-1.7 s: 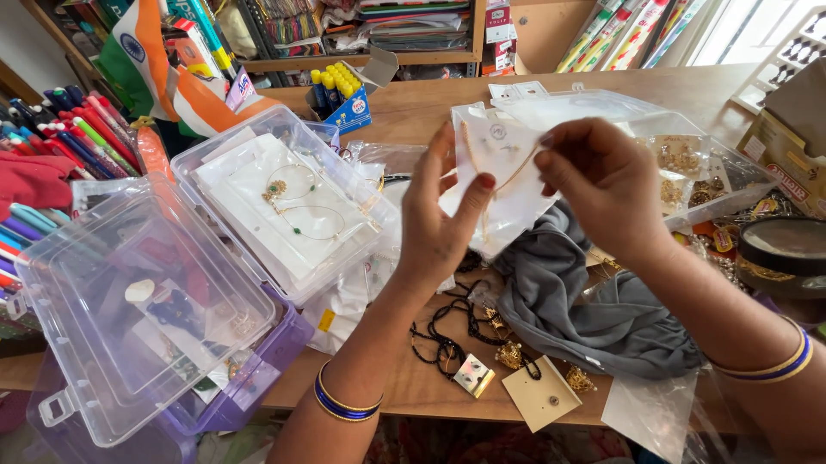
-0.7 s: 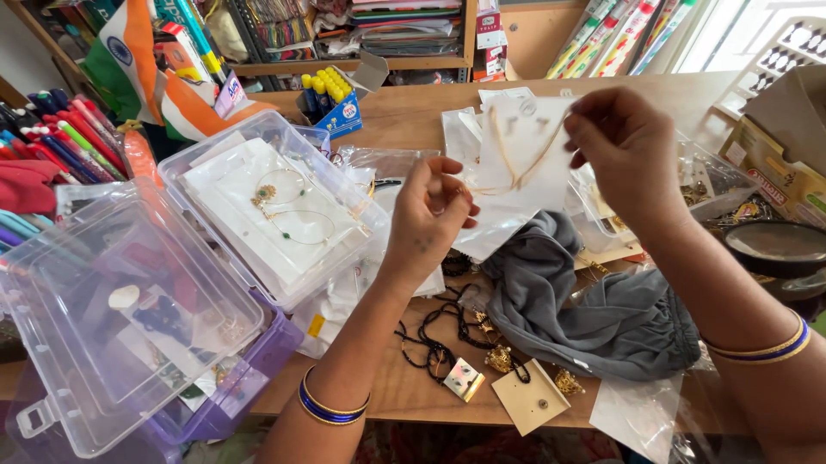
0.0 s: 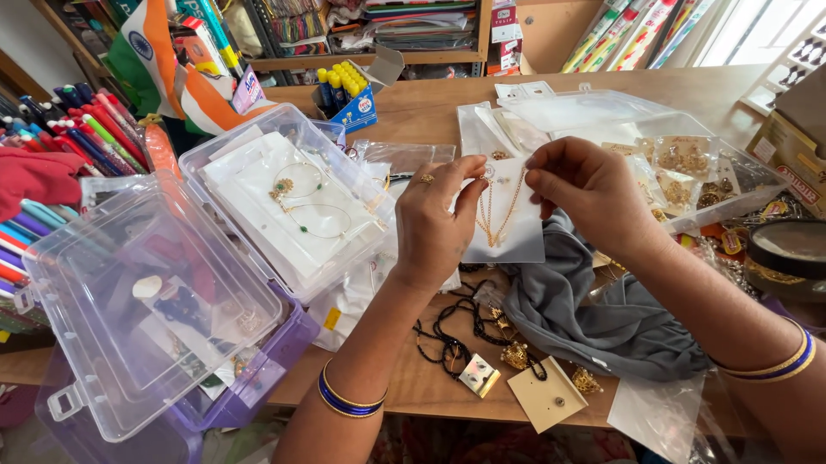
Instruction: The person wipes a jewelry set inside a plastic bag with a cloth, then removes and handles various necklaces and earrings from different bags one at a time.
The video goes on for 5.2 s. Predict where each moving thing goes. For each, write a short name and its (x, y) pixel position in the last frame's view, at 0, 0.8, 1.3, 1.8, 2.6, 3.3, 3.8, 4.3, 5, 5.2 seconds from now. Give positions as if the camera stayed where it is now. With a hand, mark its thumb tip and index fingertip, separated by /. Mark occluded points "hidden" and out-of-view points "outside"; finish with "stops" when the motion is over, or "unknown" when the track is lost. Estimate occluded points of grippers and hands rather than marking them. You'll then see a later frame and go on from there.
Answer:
white card with gold necklace and earrings: (499, 210) (499, 208) (496, 209) (499, 220) (511, 224) (498, 226) (495, 226) (491, 212) (485, 227) (484, 228)
left hand: (483, 181)/(480, 157) (478, 177)/(475, 149) (479, 183)/(472, 148) (490, 188)/(488, 167) (502, 195)/(506, 167) (490, 195)/(497, 172) (493, 195)/(495, 179) (492, 189)/(486, 182) (493, 190)/(487, 192) (492, 192)/(485, 191)
right hand: (534, 177)/(531, 172) (546, 165)/(538, 165) (541, 172)/(536, 168) (501, 206)/(504, 191) (518, 189)/(518, 181) (515, 199)/(515, 192) (514, 202)/(519, 192) (507, 205)/(508, 194) stops

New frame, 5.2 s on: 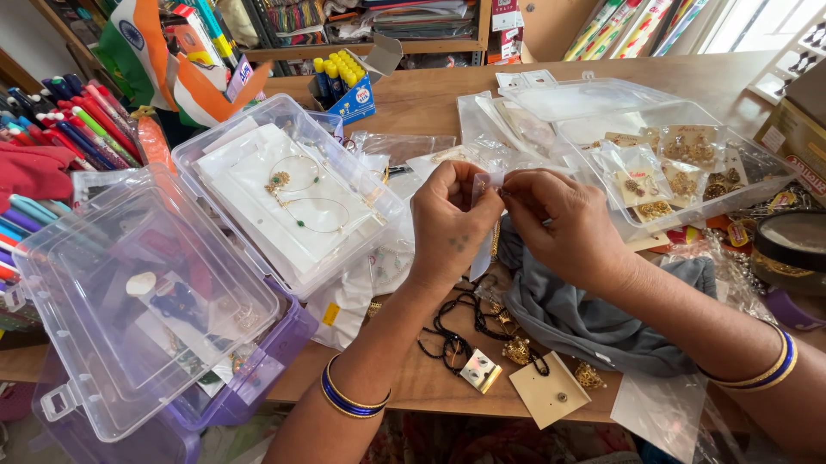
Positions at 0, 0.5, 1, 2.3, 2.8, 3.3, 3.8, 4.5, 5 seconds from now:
white card with gold necklace and earrings: (488, 222) (491, 215) (493, 218) (485, 183) (432, 189) (441, 218) (464, 200) (441, 183) (460, 189)
grey cloth: (591, 312) (591, 312) (591, 312) (591, 312) (602, 299) (640, 295) (635, 301) (592, 327) (602, 323)
left hand: (496, 185)/(489, 184) (499, 180)/(492, 174) (507, 190)/(501, 182) (456, 155)/(452, 149) (410, 150)/(420, 130) (442, 183)/(468, 191) (400, 154)/(500, 159) (377, 169)/(485, 125) (410, 156)/(500, 143)
right hand: (511, 200)/(511, 183) (514, 195)/(511, 183) (525, 198)/(518, 188) (527, 218)/(540, 180) (544, 194)/(532, 178) (469, 272)/(470, 221) (472, 264)/(467, 204) (523, 225)/(511, 198) (537, 218)/(532, 213)

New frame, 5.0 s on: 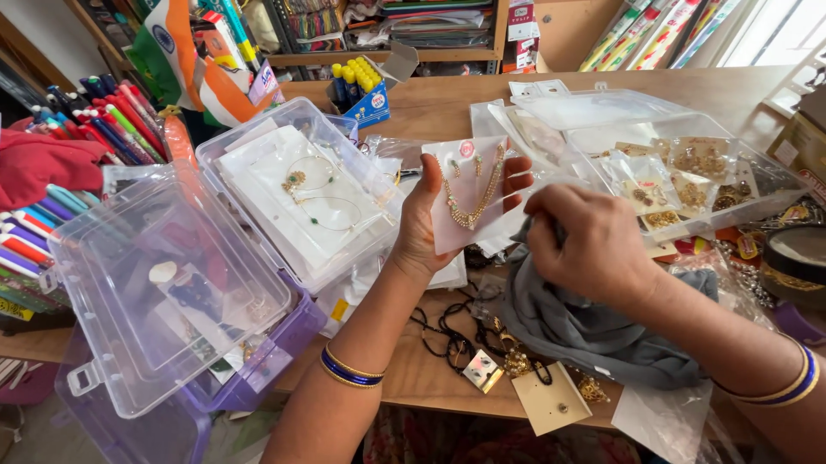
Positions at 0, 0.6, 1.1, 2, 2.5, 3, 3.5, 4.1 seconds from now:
white card with gold necklace and earrings: (466, 191) (480, 189) (514, 194) (475, 196) (479, 194) (471, 190) stops
left hand: (419, 157)/(507, 148) (470, 191)/(516, 145) (509, 227)/(540, 159) (446, 176)/(514, 145) (464, 205)/(516, 141) (451, 179)/(506, 141) (458, 173)/(501, 142) (449, 163)/(494, 140)
right hand: (540, 220)/(535, 215) (523, 216)/(523, 201) (511, 213)/(501, 212) (508, 217)/(499, 228) (498, 228)/(488, 239) (503, 227)/(505, 216) (495, 236)/(498, 224) (487, 233)/(488, 223)

